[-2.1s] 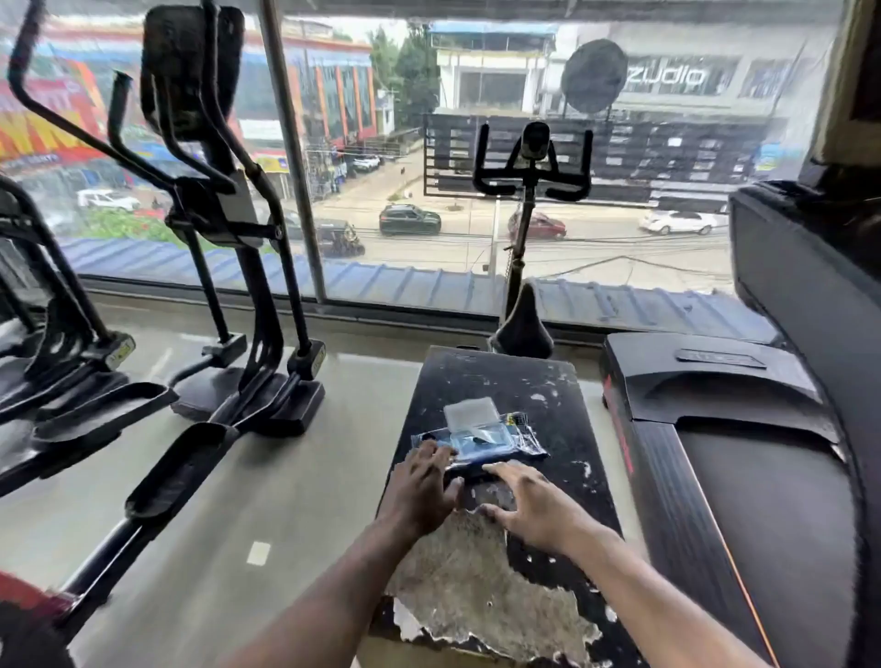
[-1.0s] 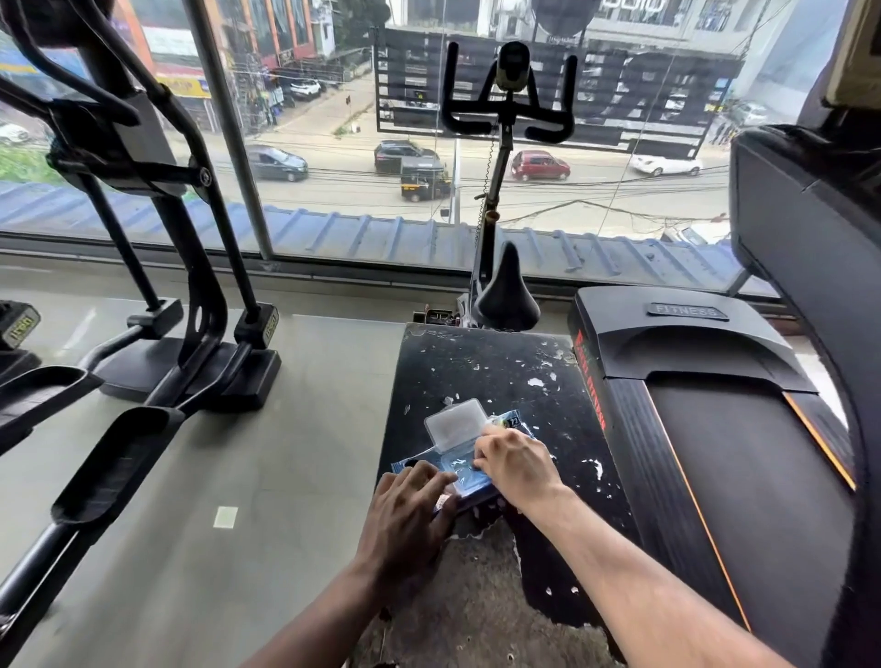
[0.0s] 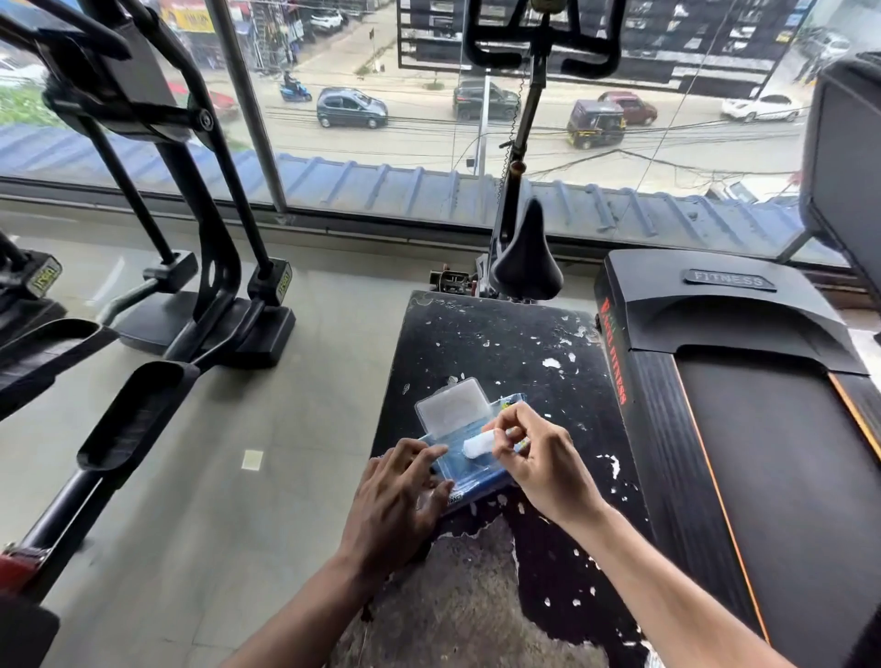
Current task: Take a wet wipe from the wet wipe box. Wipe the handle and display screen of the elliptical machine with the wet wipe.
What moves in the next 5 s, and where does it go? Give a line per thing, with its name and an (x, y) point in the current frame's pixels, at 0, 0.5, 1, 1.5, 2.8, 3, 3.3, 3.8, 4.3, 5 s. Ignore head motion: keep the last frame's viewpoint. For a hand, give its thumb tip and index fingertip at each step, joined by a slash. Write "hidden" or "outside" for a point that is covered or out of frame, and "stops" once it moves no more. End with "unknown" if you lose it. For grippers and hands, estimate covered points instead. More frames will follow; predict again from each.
white wet wipe: (482, 443) (501, 427) (530, 421) (511, 484) (163, 631) (61, 586) outside outside outside outside
left hand: (448, 481)/(442, 452) (450, 485)/(442, 448) (476, 484)/(470, 432) (509, 468)/(504, 476) (98, 597)/(127, 590) (10, 562)/(19, 528) outside outside outside outside
right hand: (493, 434)/(500, 437) (530, 386)/(529, 385) (551, 363)/(551, 361) (548, 446)/(547, 396) (188, 574)/(195, 518) (86, 534)/(79, 484) outside outside outside outside

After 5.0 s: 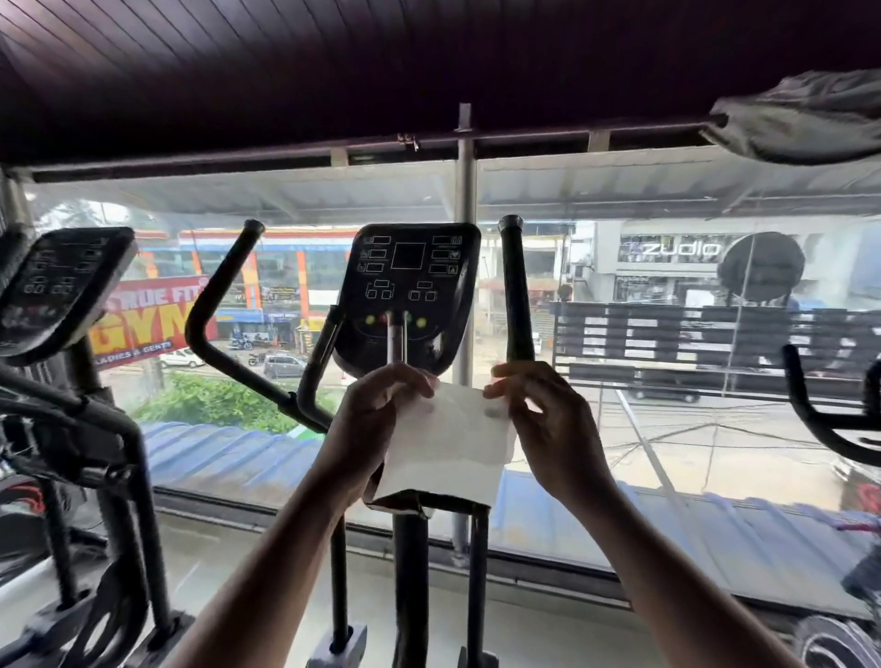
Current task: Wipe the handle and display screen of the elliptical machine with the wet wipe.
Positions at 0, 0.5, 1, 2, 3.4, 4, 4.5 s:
white wet wipe: (447, 443) (481, 472) (507, 484) (516, 469) (527, 457) (559, 290) (544, 236)
left hand: (406, 401)/(431, 404) (451, 430)/(488, 416) (491, 463)/(472, 435) (497, 467)/(482, 401) (502, 442)/(499, 426) (538, 315)/(511, 283) (531, 310)/(509, 272)
right hand: (512, 396)/(488, 399) (497, 459)/(506, 456) (529, 464)/(530, 461) (551, 457)/(552, 439) (543, 444)/(539, 438) (567, 285)/(562, 281) (558, 235)/(549, 225)

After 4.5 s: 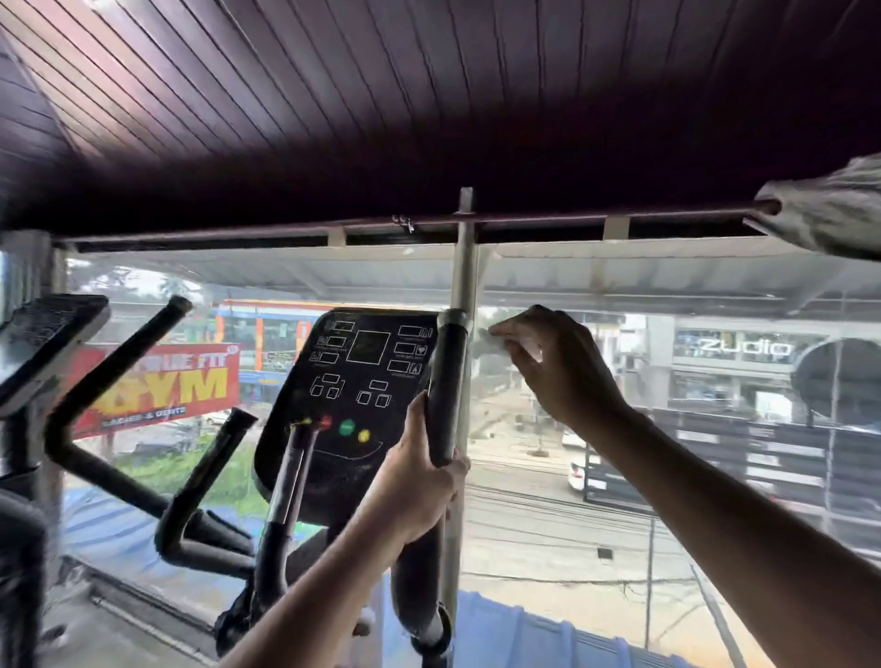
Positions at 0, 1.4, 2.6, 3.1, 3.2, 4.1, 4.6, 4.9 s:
white wet wipe: (487, 343) (461, 342) (453, 331) (457, 331) (458, 350) (453, 378) (434, 334) (427, 343)
left hand: (461, 458)/(435, 391) (453, 450)/(440, 439) (452, 493)/(435, 423) (455, 491)/(425, 417) (453, 496)/(422, 420) (459, 524)/(416, 448) (463, 533)/(417, 446) (460, 534)/(406, 445)
right hand: (509, 344)/(495, 328) (469, 340)/(467, 332) (463, 339)/(454, 322) (469, 335)/(460, 327) (467, 356)/(457, 350) (463, 369)/(451, 362) (435, 326)/(426, 327) (424, 347)/(427, 355)

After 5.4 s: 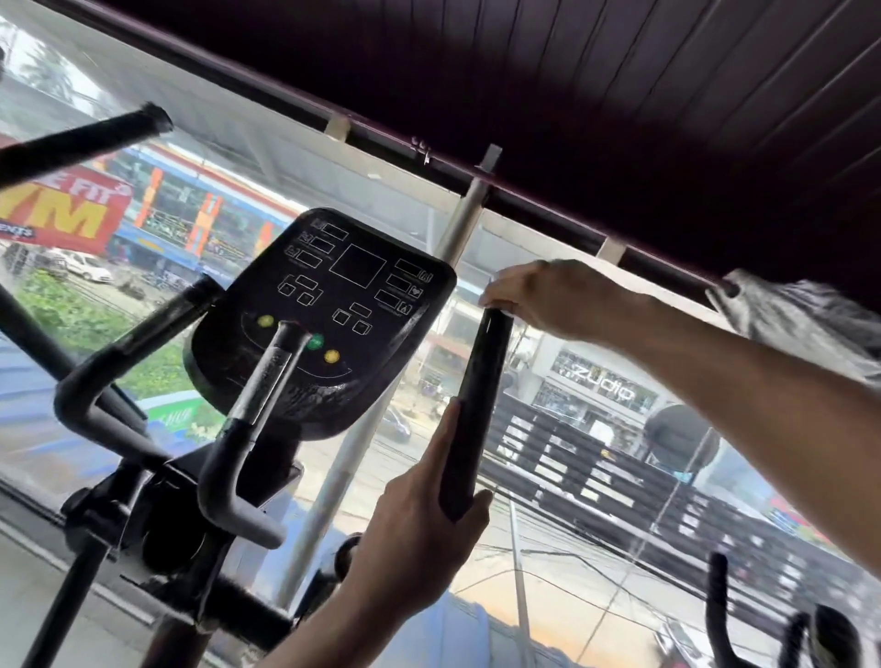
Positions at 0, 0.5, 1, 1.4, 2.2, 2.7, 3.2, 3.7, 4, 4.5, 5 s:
white wet wipe: (487, 299) (475, 354) (487, 337) (495, 341) (485, 401) (483, 414) (479, 406) (473, 419) (474, 368) (473, 357) (465, 362)
left hand: (490, 498)/(460, 393) (490, 503)/(460, 395) (491, 507)/(460, 407) (483, 506)/(474, 416) (466, 506)/(432, 445) (473, 513)/(430, 442) (325, 422)/(302, 349) (304, 417)/(287, 355) (299, 416)/(286, 353) (293, 412)/(282, 352) (286, 411)/(276, 351)
right hand: (491, 307)/(477, 305) (478, 339)/(471, 338) (501, 341)/(483, 327) (516, 358)/(511, 342) (491, 424)/(490, 407) (494, 433)/(490, 422) (499, 421)/(489, 406) (492, 430)/(479, 412) (491, 372)/(470, 364) (483, 367)/(470, 364) (485, 364)/(481, 392)

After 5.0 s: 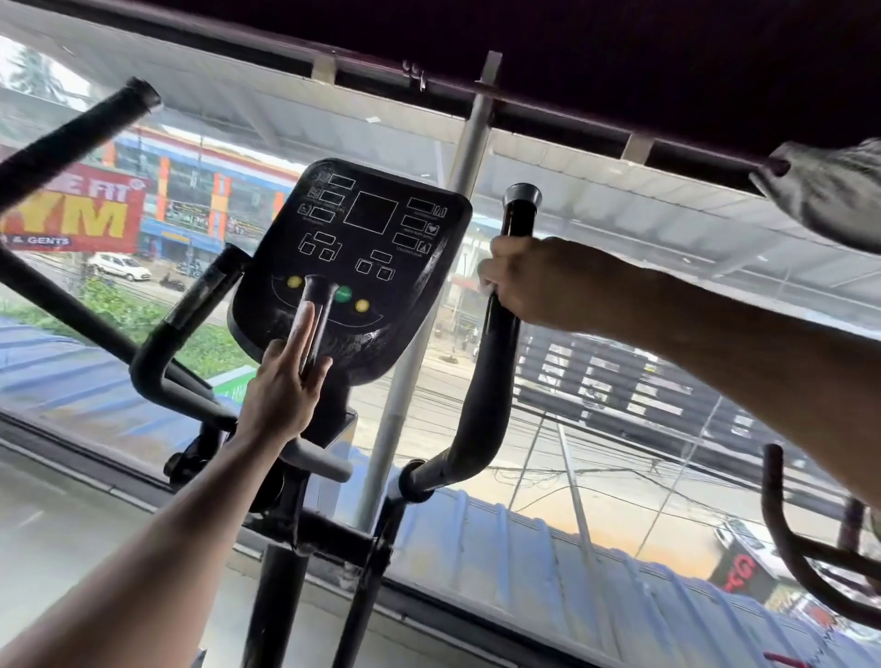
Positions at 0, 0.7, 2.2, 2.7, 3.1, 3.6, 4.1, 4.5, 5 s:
white wet wipe: (486, 282) (555, 297) (510, 234) (494, 289) (494, 301) (494, 336) (498, 348) (491, 349) (497, 340)
left hand: (328, 358)/(307, 304) (520, 379)/(486, 293) (548, 361)/(492, 314) (542, 359)/(496, 329) (515, 376)/(483, 336) (555, 344)/(533, 292) (535, 281)/(508, 233) (503, 290)/(496, 251) (527, 284)/(507, 246)
right hand: (506, 280)/(507, 310) (557, 290)/(560, 284) (499, 242)/(513, 245) (487, 282)/(502, 282) (486, 312)/(504, 311) (479, 343)/(509, 338) (492, 352)/(503, 344) (488, 359)/(497, 358) (492, 356)/(503, 352)

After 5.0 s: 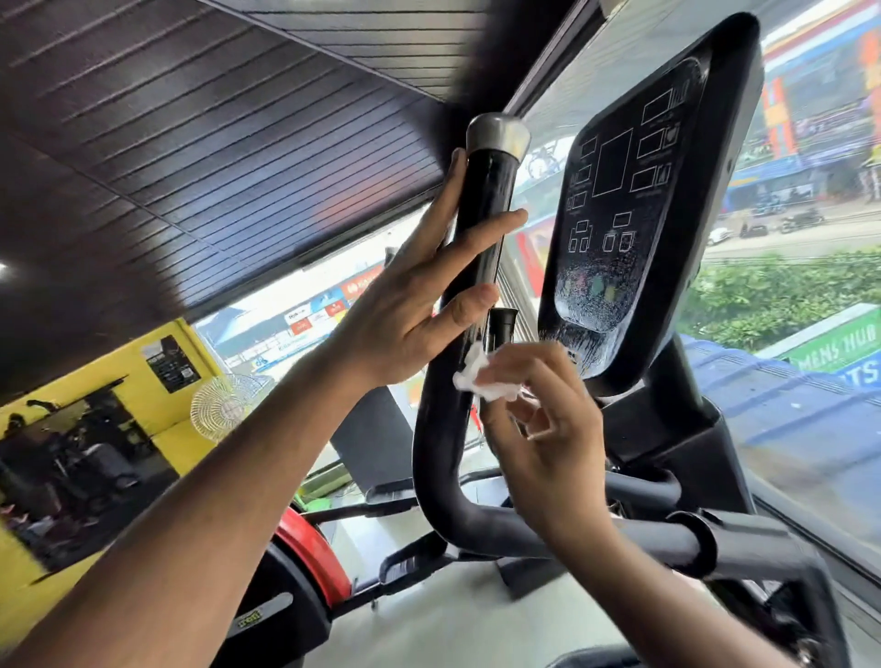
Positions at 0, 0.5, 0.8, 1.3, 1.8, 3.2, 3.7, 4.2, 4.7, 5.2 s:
white wet wipe: (482, 376) (463, 452) (484, 528) (503, 510) (585, 522) (648, 531) (675, 535) (716, 545) (684, 559) (660, 553)
left hand: (500, 279)/(508, 218) (474, 312)/(475, 236) (467, 395)/(464, 315) (466, 460)/(475, 407) (484, 477)/(463, 424) (571, 520)/(529, 489) (574, 531)/(552, 489) (511, 492)/(510, 463) (493, 472)/(473, 378) (475, 483)/(449, 365)
right hand: (489, 397)/(476, 396) (481, 463)/(462, 468) (512, 527)/(493, 545) (543, 527)/(521, 526) (613, 525)/(589, 524) (659, 527)/(655, 542) (680, 527)/(678, 543) (720, 541)/(705, 533) (689, 549)/(681, 536) (661, 547)/(651, 529)

